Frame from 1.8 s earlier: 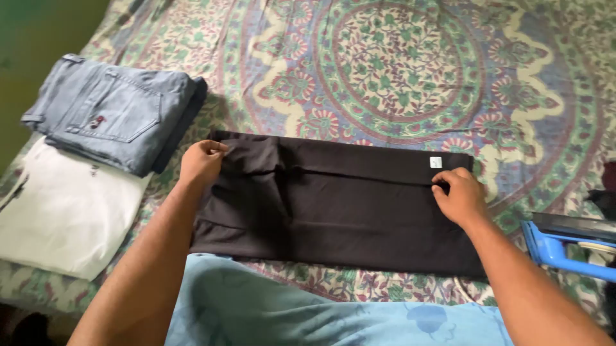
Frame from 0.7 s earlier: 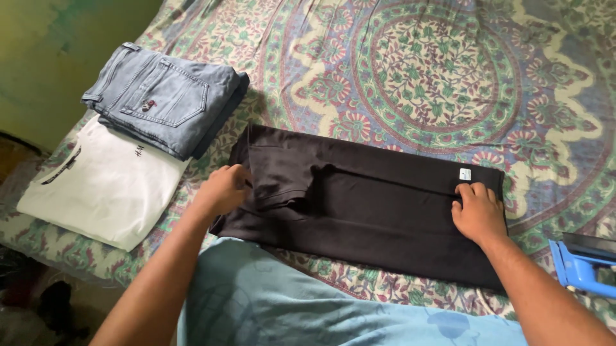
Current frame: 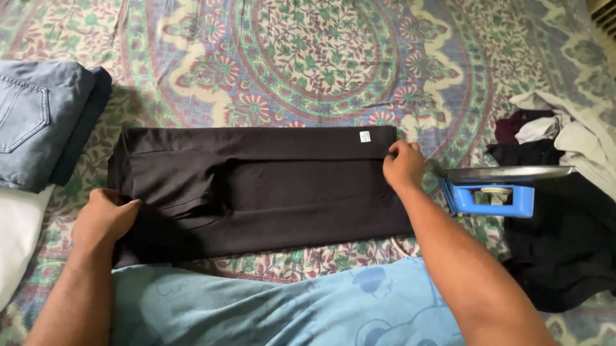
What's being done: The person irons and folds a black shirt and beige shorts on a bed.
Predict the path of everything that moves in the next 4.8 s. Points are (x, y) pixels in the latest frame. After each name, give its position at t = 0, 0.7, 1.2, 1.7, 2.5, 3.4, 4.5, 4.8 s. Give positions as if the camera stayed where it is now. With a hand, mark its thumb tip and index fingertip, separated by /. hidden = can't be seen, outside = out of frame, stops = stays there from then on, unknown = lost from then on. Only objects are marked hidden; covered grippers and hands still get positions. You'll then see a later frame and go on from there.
left hand: (138, 206)/(109, 197) (134, 207)/(105, 196) (122, 200)/(100, 200) (118, 157)/(99, 143) (212, 171)/(185, 133) (227, 201)/(204, 160) stops
right hand: (391, 156)/(390, 151) (386, 153)/(385, 148) (386, 156)/(386, 156) (357, 156)/(360, 131) (356, 157)/(370, 130) (359, 156)/(363, 151) (356, 164)/(362, 154) (380, 171)/(392, 176)

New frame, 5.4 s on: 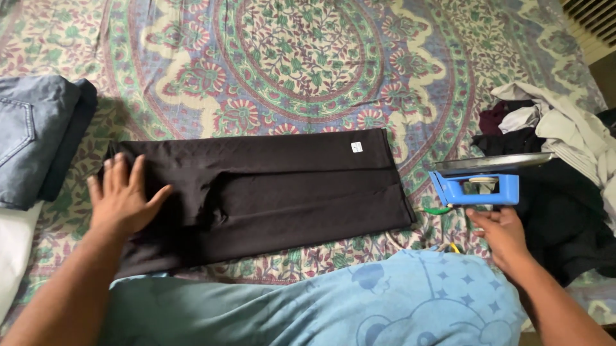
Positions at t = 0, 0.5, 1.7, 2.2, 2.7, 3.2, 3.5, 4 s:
blue clothes iron: (481, 181) (443, 141) (592, 182) (499, 158) (405, 188) (253, 163) (239, 151) (270, 163)
left hand: (170, 191)/(140, 155) (173, 206)/(132, 166) (233, 187)/(214, 169) (399, 221)/(398, 193) (239, 185)/(222, 152) (238, 191)/(215, 157) stops
right hand: (471, 213)/(481, 206) (445, 146)/(451, 137) (575, 161)/(594, 150) (488, 171)/(507, 151) (403, 190)/(416, 161) (266, 162)/(266, 127) (254, 147)/(254, 111) (287, 160)/(285, 124)

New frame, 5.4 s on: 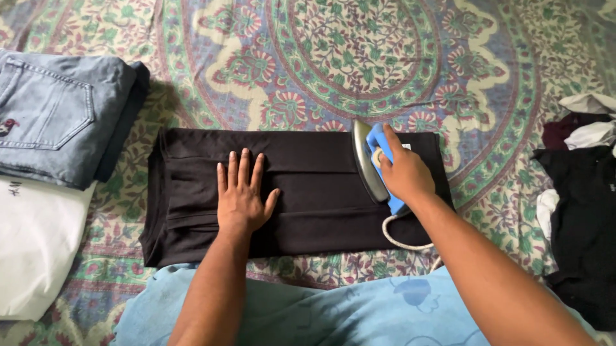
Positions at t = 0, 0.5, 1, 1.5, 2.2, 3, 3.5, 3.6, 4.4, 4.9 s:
black shirt: (300, 194) (300, 194) (300, 194) (293, 196) (277, 197) (287, 202) (289, 193) (294, 193) (308, 197) (308, 197)
blue clothes iron: (378, 163) (409, 165) (446, 162) (334, 168) (179, 147) (193, 156) (296, 151) (325, 153) (475, 167) (551, 178)
left hand: (277, 190)/(260, 153) (278, 190)/(260, 153) (274, 188)/(255, 151) (158, 174)/(146, 170) (173, 172)/(169, 179) (177, 175)/(172, 177) (174, 175)/(170, 177) (174, 175)/(170, 177) (178, 188)/(155, 177) (191, 209)/(145, 186)
right hand: (381, 158)/(386, 124) (413, 159)/(422, 124) (451, 152)/(470, 124) (347, 164)/(337, 127) (199, 139)/(164, 114) (207, 148)/(179, 120) (307, 143)/(292, 109) (336, 144)/(324, 110) (483, 158)/(497, 147) (536, 192)/(552, 188)

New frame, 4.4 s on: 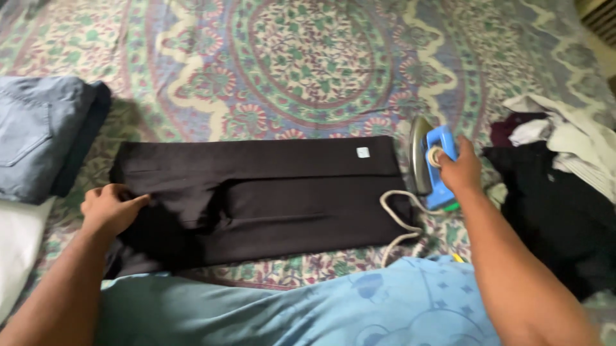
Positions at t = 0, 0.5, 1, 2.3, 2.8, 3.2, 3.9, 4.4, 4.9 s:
black shirt: (265, 202) (265, 202) (265, 202) (265, 202) (265, 202) (265, 202) (267, 193) (249, 197) (235, 194)
blue clothes iron: (431, 161) (501, 166) (496, 178) (510, 178) (505, 185) stops
left hand: (151, 200)/(129, 192) (164, 220)/(117, 200) (171, 218)/(124, 214) (167, 215)/(129, 207) (175, 211)/(138, 192) (210, 216)/(193, 178) (210, 211)/(188, 184) (208, 207)/(184, 183) (210, 205)/(192, 184)
right hand: (439, 152)/(451, 142) (491, 182)/(505, 176) (488, 192)/(499, 185) (512, 186)/(531, 180) (394, 204)/(391, 195) (421, 203)/(425, 204) (389, 197)/(394, 201) (367, 186)/(360, 164) (335, 212)/(336, 183)

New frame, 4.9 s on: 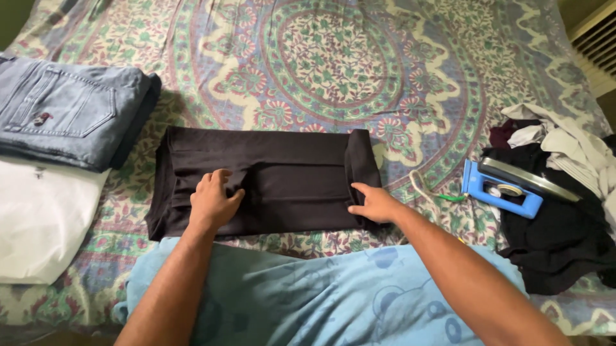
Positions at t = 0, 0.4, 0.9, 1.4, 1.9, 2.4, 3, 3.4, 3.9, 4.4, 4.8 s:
black shirt: (269, 181) (263, 184) (275, 179) (285, 174) (293, 174) (299, 173) (291, 175) (287, 171) stops
left hand: (243, 192)/(228, 173) (318, 183)/(306, 168) (360, 148)/(343, 143) (343, 174)/(332, 170) (363, 219)/(341, 183) (355, 214)/(351, 179) (350, 152)/(337, 130) (354, 143)/(345, 137) (354, 146)/(346, 140) (343, 143)/(329, 133) (340, 143)/(329, 133)
right hand: (353, 209)/(354, 183) (356, 210)/(360, 203) (353, 221)/(346, 217) (365, 202)/(362, 191) (377, 185)/(378, 173) (379, 182)/(381, 171) (380, 180)/(382, 171) (384, 176)/(386, 168) stops

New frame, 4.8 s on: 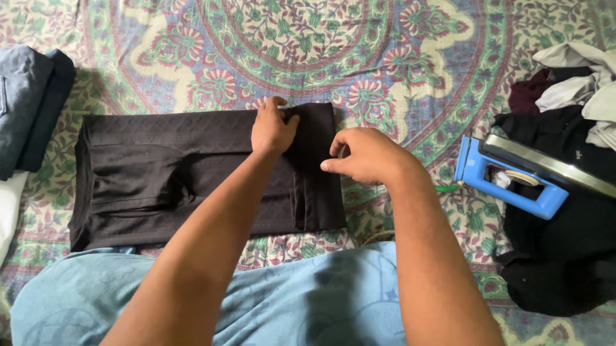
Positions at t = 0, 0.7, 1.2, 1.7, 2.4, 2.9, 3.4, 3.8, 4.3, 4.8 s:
black shirt: (207, 173) (209, 183) (201, 185) (202, 187) (186, 177) (171, 177) (160, 175) (168, 173) (228, 162) (265, 159)
left hand: (298, 120)/(284, 107) (301, 212)/(289, 206) (325, 147)/(307, 144) (295, 158)/(288, 153) (122, 156)/(127, 149) (121, 189)/(116, 196) (110, 203)/(85, 201) (122, 166)/(97, 171) (175, 116)/(179, 112) (223, 172)/(201, 158)
right hand: (327, 170)/(337, 159) (330, 171)/(346, 174) (321, 164)/(318, 160) (316, 168)/(310, 156) (322, 180)/(323, 172) (231, 199)/(241, 191) (207, 181)/(217, 192) (209, 211)/(218, 207) (297, 160)/(301, 156) (312, 201)/(323, 201)

